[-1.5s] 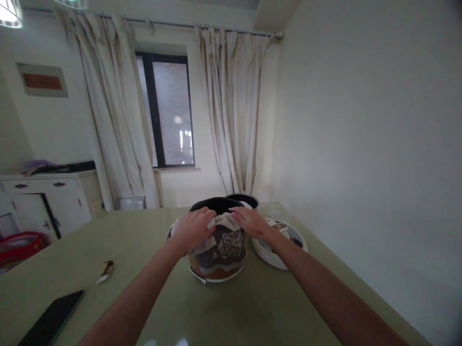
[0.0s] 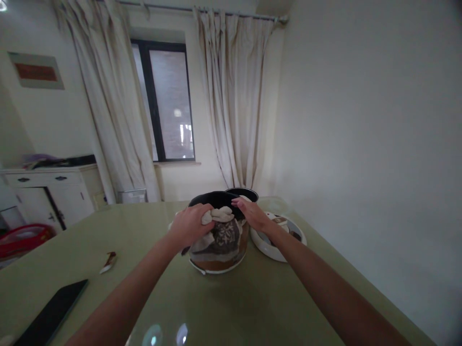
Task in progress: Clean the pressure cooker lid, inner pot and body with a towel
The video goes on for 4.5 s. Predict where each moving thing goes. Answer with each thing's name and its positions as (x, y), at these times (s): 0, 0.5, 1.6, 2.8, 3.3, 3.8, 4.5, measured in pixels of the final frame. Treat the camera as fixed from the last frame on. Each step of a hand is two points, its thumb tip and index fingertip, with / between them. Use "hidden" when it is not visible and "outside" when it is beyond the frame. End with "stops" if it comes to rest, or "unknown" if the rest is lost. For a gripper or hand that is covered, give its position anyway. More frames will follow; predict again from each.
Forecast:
gray and white patterned towel: (219, 235) (219, 232) (268, 254) (223, 220) (207, 229) (217, 228) (195, 236)
left hand: (215, 221)/(213, 214) (237, 221)/(234, 209) (269, 259)/(261, 222) (184, 216)/(179, 209) (184, 215)/(181, 209) (186, 214)/(179, 207) (188, 218)/(184, 207)
right hand: (238, 201)/(229, 202) (236, 200)/(232, 208) (249, 286)/(264, 248) (225, 227)/(216, 215) (194, 229)/(194, 203) (215, 232)/(204, 217) (175, 223)/(174, 205)

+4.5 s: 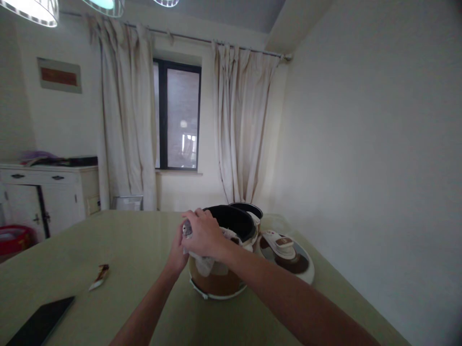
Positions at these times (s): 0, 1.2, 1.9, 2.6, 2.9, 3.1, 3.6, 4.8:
gold and white pressure cooker body: (222, 252) (220, 255) (222, 254) (225, 251) (225, 252) (223, 253) (219, 248) (209, 246)
gray and white patterned towel: (203, 252) (239, 242) (252, 235) (242, 237) (242, 233) (244, 230) (240, 231) (225, 234)
left hand: (195, 231)/(190, 219) (198, 222)/(190, 222) (205, 223)/(211, 224) (211, 222)/(211, 233) (220, 240)/(210, 240) (222, 250)/(211, 239) (215, 252)/(213, 230) (214, 249)/(210, 236)
right hand: (184, 236)/(183, 216) (250, 252)/(228, 231) (257, 233)/(241, 223) (248, 243)/(232, 224) (247, 240)/(230, 224) (247, 233)/(233, 218) (242, 236)/(232, 216) (221, 235)/(212, 217)

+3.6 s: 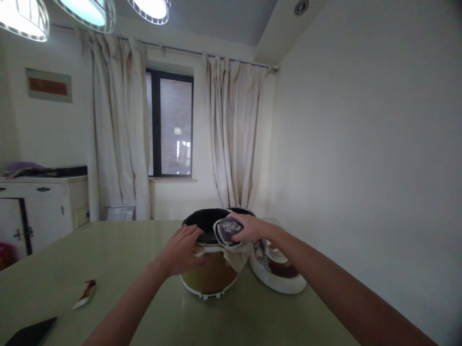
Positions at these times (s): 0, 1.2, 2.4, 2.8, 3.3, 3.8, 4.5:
gold and white pressure cooker body: (210, 257) (201, 256) (195, 253) (195, 253) (196, 251) (194, 253) (191, 254)
gray and white patterned towel: (232, 238) (216, 242) (195, 244) (216, 278) (192, 290) (227, 265) (215, 267)
left hand: (206, 261)/(205, 238) (206, 258)/(202, 245) (188, 258)/(190, 246) (211, 255)/(203, 244) (217, 251)/(204, 245) (208, 245)/(198, 247) (205, 246)/(194, 250)
right hand: (234, 243)/(224, 223) (212, 243)/(204, 225) (194, 264)/(187, 242) (219, 284)/(218, 261) (176, 300)/(177, 269) (222, 275)/(226, 251) (210, 278)/(217, 253)

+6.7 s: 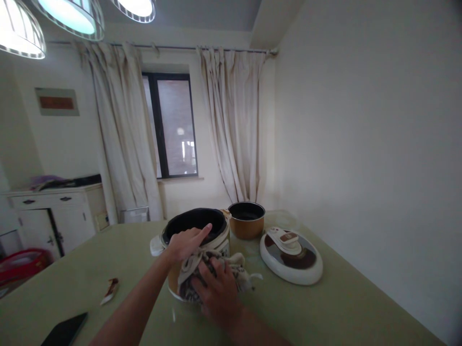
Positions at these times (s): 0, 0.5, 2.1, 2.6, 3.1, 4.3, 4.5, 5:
gray and white patterned towel: (209, 274) (208, 285) (213, 285) (216, 257) (215, 256) (230, 274) (210, 251) (208, 273)
left hand: (210, 227)/(205, 238) (208, 236)/(200, 248) (210, 238)/(206, 242) (205, 230)/(198, 252) (206, 230)/(202, 246) (209, 243)/(198, 249) (197, 243)/(195, 249) (198, 230)/(197, 247)
right hand: (193, 285)/(190, 274) (195, 300)/(191, 295) (192, 312)/(192, 315) (205, 272)/(210, 243) (208, 262)/(216, 240) (229, 255)/(229, 247) (203, 257)/(211, 236) (191, 293)/(186, 288)

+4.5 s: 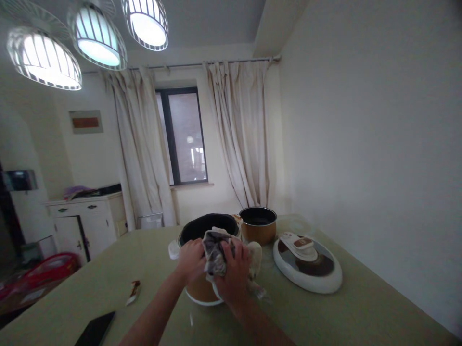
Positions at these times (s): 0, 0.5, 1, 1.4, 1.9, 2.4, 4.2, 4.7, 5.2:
gold and white pressure cooker body: (208, 259) (208, 256) (210, 260) (210, 259) (211, 262) (212, 265) (220, 281) stops
gray and white patterned towel: (224, 256) (223, 278) (247, 283) (229, 244) (209, 247) hidden (244, 275) (233, 277) (222, 285)
left hand: (211, 247)/(209, 253) (212, 235)/(211, 251) (213, 236)/(211, 253) (200, 239)/(205, 241) unknown
right hand: (217, 261)/(224, 241) (208, 297)/(203, 292) (240, 270)/(247, 256) (217, 243)/(220, 231) (191, 252)/(196, 244) unknown

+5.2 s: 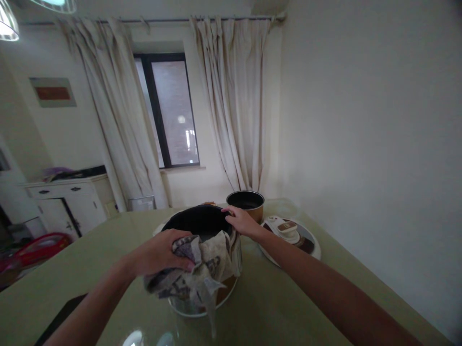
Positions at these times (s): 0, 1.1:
gold and white pressure cooker body: (201, 259) (218, 254)
gray and white patterned towel: (199, 269) (226, 267)
left hand: (191, 264)/(190, 253) (214, 264)/(215, 246)
right hand: (227, 219)/(220, 211) (243, 220)/(240, 217)

